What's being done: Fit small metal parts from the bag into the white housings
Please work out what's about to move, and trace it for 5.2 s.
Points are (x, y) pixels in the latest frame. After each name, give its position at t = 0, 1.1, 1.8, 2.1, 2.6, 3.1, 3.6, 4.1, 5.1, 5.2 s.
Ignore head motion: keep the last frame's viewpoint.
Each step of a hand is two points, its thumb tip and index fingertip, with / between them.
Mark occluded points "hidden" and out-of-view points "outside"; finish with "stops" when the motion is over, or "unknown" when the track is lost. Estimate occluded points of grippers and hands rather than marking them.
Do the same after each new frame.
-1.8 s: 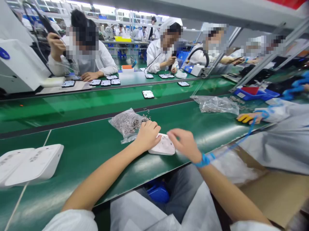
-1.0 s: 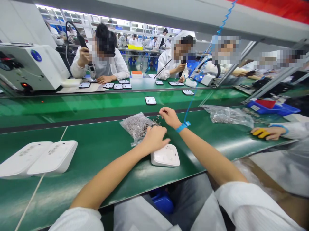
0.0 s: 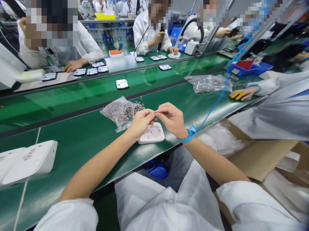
white plastic housing: (151, 133) (151, 134) (151, 133) (151, 133) (152, 132) (153, 132) (159, 132) (153, 133) stops
small metal part: (155, 114) (152, 124) (153, 127) hidden hidden hidden hidden hidden hidden hidden
small metal part: hidden hidden hidden hidden (139, 98) (150, 98) (164, 124) (156, 127) (159, 129) hidden
left hand: (157, 113)/(156, 118) (149, 124)/(148, 125) (149, 126)/(149, 125) (149, 127)/(148, 126) (150, 127)/(149, 125) (147, 125)/(149, 125) (163, 123)/(162, 125) (153, 122)/(152, 126) (155, 126)/(154, 127) (155, 126)/(154, 127)
right hand: (156, 113)/(157, 113) (153, 125)/(154, 126) (156, 128)/(153, 132) (153, 112)/(149, 111) (138, 98)/(140, 98) (148, 97)/(150, 99) (165, 124)/(164, 124) (158, 127)/(158, 128) (161, 130)/(159, 124) (161, 130)/(158, 124)

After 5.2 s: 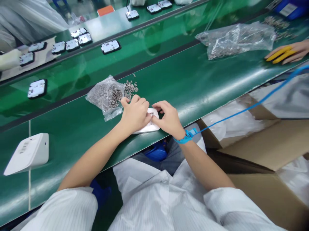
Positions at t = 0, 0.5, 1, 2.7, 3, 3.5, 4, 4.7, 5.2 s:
white plastic housing: (146, 121) (146, 122) (143, 123) (51, 152) stops
small metal part: hidden hidden hidden hidden hidden hidden hidden (143, 86) (137, 74)
left hand: (147, 113)/(146, 114) (144, 117)/(144, 112) (143, 116)/(142, 114) (121, 108)/(113, 94) (114, 104)/(108, 92) (112, 104)/(107, 93) stops
right hand: (154, 116)/(151, 110) (153, 115)/(151, 110) (154, 114)/(153, 108) (134, 87)/(128, 86) (134, 85)/(132, 87) (136, 88)/(134, 88) (142, 88)/(143, 90) (146, 85)/(146, 86) (137, 77)/(139, 75)

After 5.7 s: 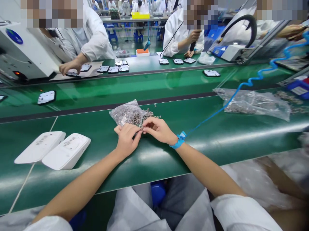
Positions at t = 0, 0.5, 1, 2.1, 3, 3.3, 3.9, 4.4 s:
small metal part: (142, 129) (143, 132) (143, 132) (142, 131) (143, 136) (143, 135) stops
left hand: (141, 130)/(141, 132) (141, 132)/(142, 133) (140, 132)/(141, 133) (141, 132)/(142, 134) (140, 136)/(141, 138) (140, 135)/(143, 136) (142, 134)/(145, 135) (141, 135)/(143, 137)
right hand: (143, 129)/(143, 128) (143, 132)/(140, 129) (144, 134)/(142, 130) (142, 131)/(140, 127) (167, 108)/(169, 108) (166, 110)/(168, 110) stops

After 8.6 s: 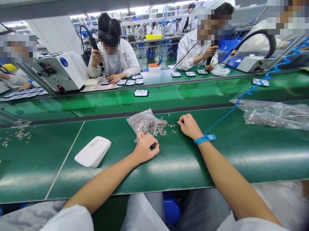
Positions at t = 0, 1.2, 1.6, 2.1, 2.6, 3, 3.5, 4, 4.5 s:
right hand: (179, 122)/(180, 123) (179, 120)/(180, 121) (180, 116)/(183, 118) (180, 119)/(182, 118) (180, 117)/(178, 115) (179, 118)/(178, 117) stops

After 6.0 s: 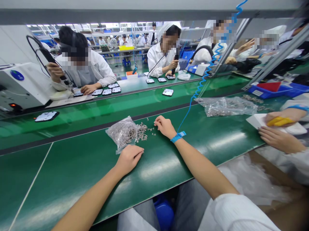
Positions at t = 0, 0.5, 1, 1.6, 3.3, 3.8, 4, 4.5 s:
white plastic housing: (260, 123) (260, 123) (260, 123) (260, 123) (223, 141) (142, 189) (145, 196) (151, 170)
left hand: (142, 152)/(144, 151) (141, 151)/(144, 150) (143, 154)/(143, 155) (139, 155)/(140, 157) (142, 153)/(142, 152) (138, 150)/(137, 151) (139, 147)/(136, 150) (154, 129)/(150, 135)
right hand: (155, 122)/(156, 123) (157, 121)/(154, 119) (154, 123)/(153, 124) (155, 124)/(154, 126) (222, 138)/(221, 136) (162, 159)/(160, 158) (162, 154)/(161, 155) (153, 152)/(153, 154)

